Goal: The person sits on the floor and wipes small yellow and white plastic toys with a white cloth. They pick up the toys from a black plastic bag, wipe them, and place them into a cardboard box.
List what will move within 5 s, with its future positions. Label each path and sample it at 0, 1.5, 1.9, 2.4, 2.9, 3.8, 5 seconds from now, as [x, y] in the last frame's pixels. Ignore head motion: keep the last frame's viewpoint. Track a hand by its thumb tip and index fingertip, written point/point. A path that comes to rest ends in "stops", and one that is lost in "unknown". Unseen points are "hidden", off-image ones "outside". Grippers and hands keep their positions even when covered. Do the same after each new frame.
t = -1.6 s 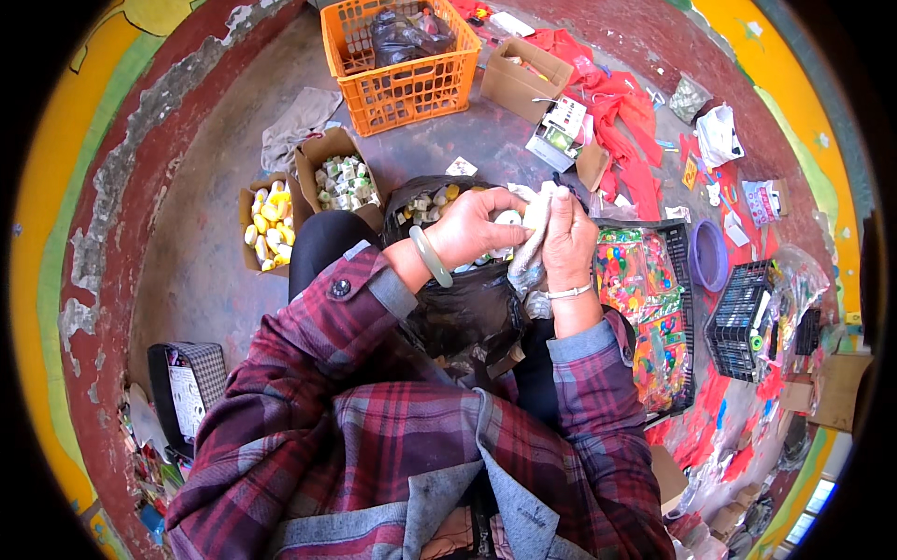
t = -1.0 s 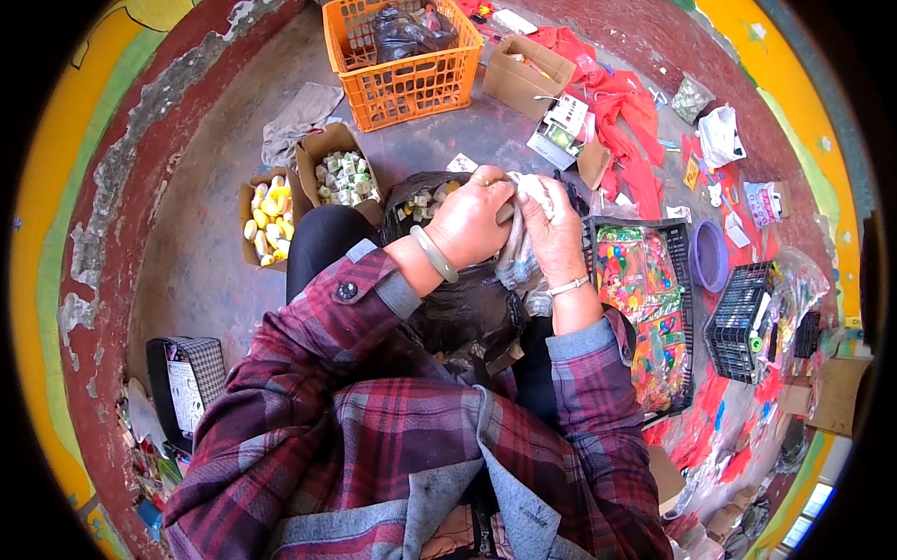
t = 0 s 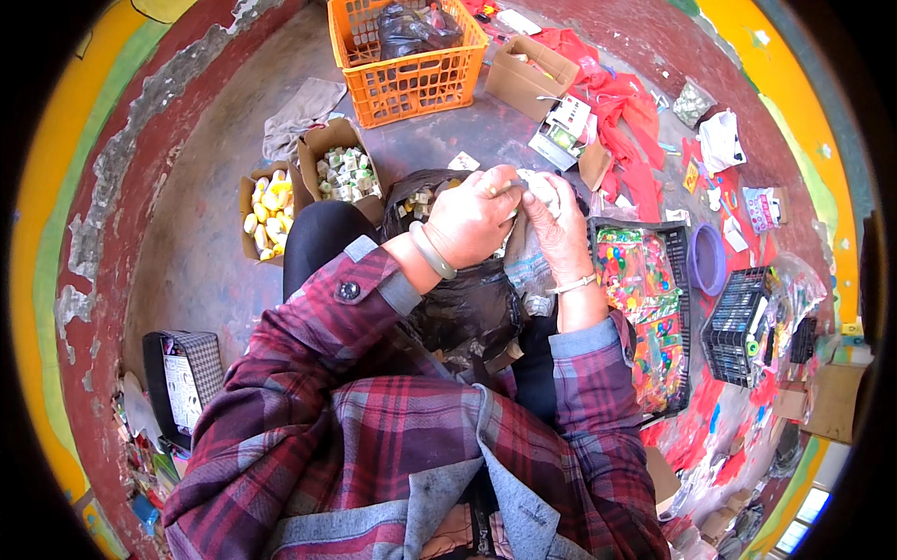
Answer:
white cloth: [527, 244] [535, 227] [526, 248] [515, 254] [515, 251] [491, 250] [507, 258]
yellow and white oval toy: hidden [520, 198] [294, 143] hidden hidden hidden hidden
yellow and white oval toy: hidden hidden hidden hidden [269, 186] [483, 198] [496, 211]
left hand: [508, 212]/[523, 192] [522, 216]/[515, 196] [288, 158]/[294, 155] [258, 239]/[261, 246] [266, 198]/[277, 162] [491, 255]/[498, 217] [490, 227]/[495, 198]
right hand: [528, 192]/[543, 177] [562, 182]/[551, 173] [562, 179]/[543, 177] [539, 184]/[525, 185] [530, 189]/[518, 189] [491, 215]/[500, 199] [526, 194]/[511, 197]

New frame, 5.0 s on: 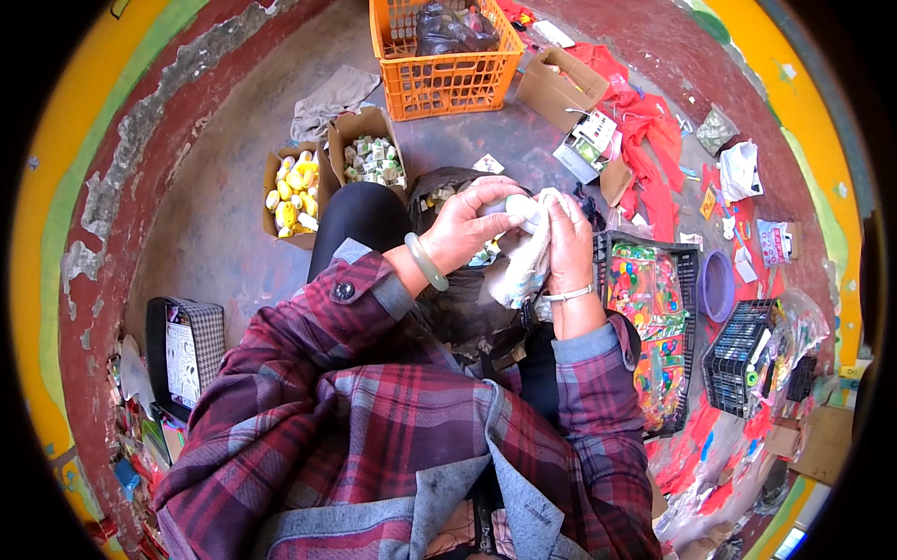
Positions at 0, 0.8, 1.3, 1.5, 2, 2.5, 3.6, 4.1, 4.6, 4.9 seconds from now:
white cloth: [528, 256] [522, 256] [528, 247] [534, 255] [522, 260] [521, 265] [507, 256] [529, 254] [513, 248] [531, 249]
yellow and white oval toy: [523, 209] [507, 209] [496, 209] [384, 153] [299, 232] hidden hidden hidden hidden hidden
yellow and white oval toy: hidden hidden hidden hidden hidden [304, 181] hidden [517, 220] [503, 206] [498, 198]
left hand: [516, 223]/[523, 197] [518, 241]/[533, 219] [481, 203]/[513, 192] [370, 161]/[399, 138] [293, 225]/[297, 226] [297, 182]/[306, 171] [497, 242]/[505, 223] [504, 228]/[523, 201] [505, 212]/[522, 208] [483, 194]/[497, 185]
right hand: [553, 196]/[537, 198] [517, 215]/[521, 196] [546, 193]/[534, 192] [553, 197]/[540, 196] [536, 201]/[525, 204] [531, 204]/[523, 207] [509, 212]/[517, 201] [552, 193]/[542, 189] [518, 208]/[523, 194] [557, 194]/[546, 195]

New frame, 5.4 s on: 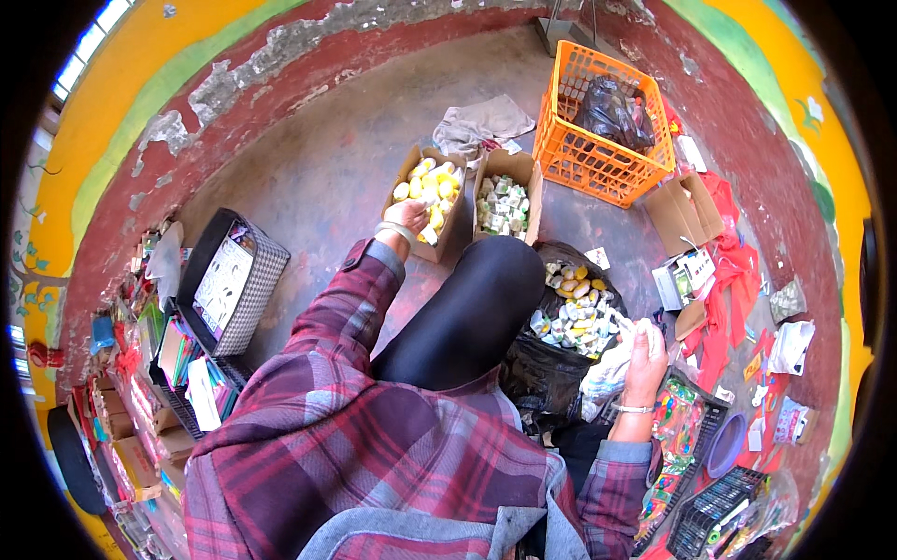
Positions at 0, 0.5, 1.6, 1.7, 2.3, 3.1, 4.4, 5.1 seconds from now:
white cloth: [608, 367] [600, 370] [673, 393] [673, 397] [672, 397] [671, 395] [670, 419] [668, 418]
black plastic bag of toys: [565, 329] [565, 329] [565, 329] [565, 329] [587, 331] [538, 347] stops
left hand: [424, 199]/[426, 196] [416, 179]/[422, 186] [495, 367]/[502, 358] [500, 365]/[506, 358] [588, 327]/[595, 330] [553, 366]/[551, 359] [559, 349]/[571, 334] [573, 344]/[580, 328]
right hand: [643, 328]/[636, 326] [623, 327]/[624, 323] [719, 383]/[712, 364] [719, 386]/[712, 368] [715, 387]/[709, 367] [711, 385]/[705, 366] [709, 409]/[696, 393] [709, 407]/[693, 389]

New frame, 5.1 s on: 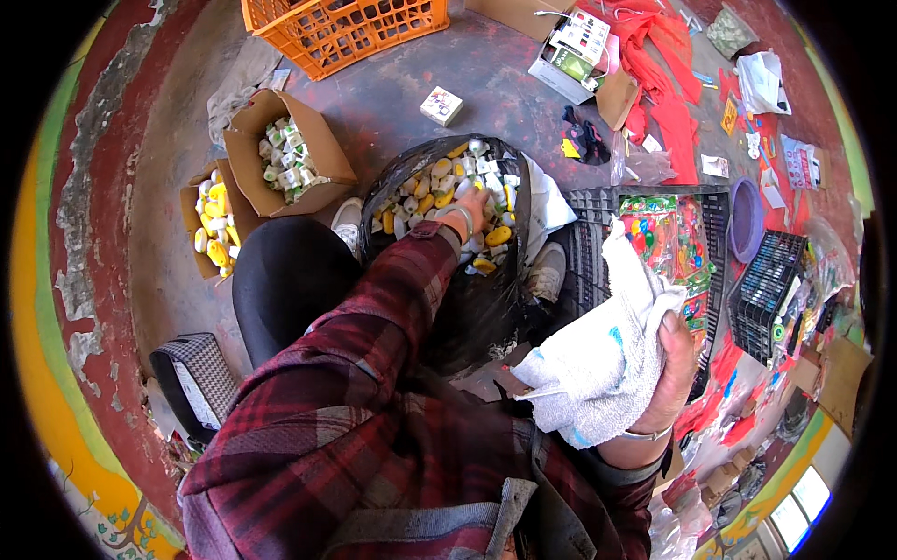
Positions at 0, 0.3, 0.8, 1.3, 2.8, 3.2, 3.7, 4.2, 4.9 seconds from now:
white cloth: [603, 357] [601, 358] [604, 347] [601, 349] [509, 283] [503, 304] [473, 275] [516, 233] [496, 244]
small white and green toy: hidden hidden hidden hidden [448, 289] [452, 292] [420, 240] [311, 173] hidden
small white and green toy: hidden hidden hidden hidden hidden hidden hidden [314, 212] [373, 210]
left hand: [485, 213]/[482, 192] [473, 217]/[474, 211] [461, 214]/[460, 207] [468, 213]/[464, 206] [452, 290]/[479, 272] [423, 289]/[432, 281] [412, 241]/[404, 239] [298, 181]/[300, 180] [351, 225]/[368, 174]
right hand: [680, 314]/[640, 274] [675, 314]/[641, 273] [676, 315]/[646, 273] [677, 313]/[642, 276] [534, 219]/[517, 195] [534, 204]/[490, 198] [487, 233]/[501, 178] [551, 154]/[542, 133] [532, 180]/[537, 137]

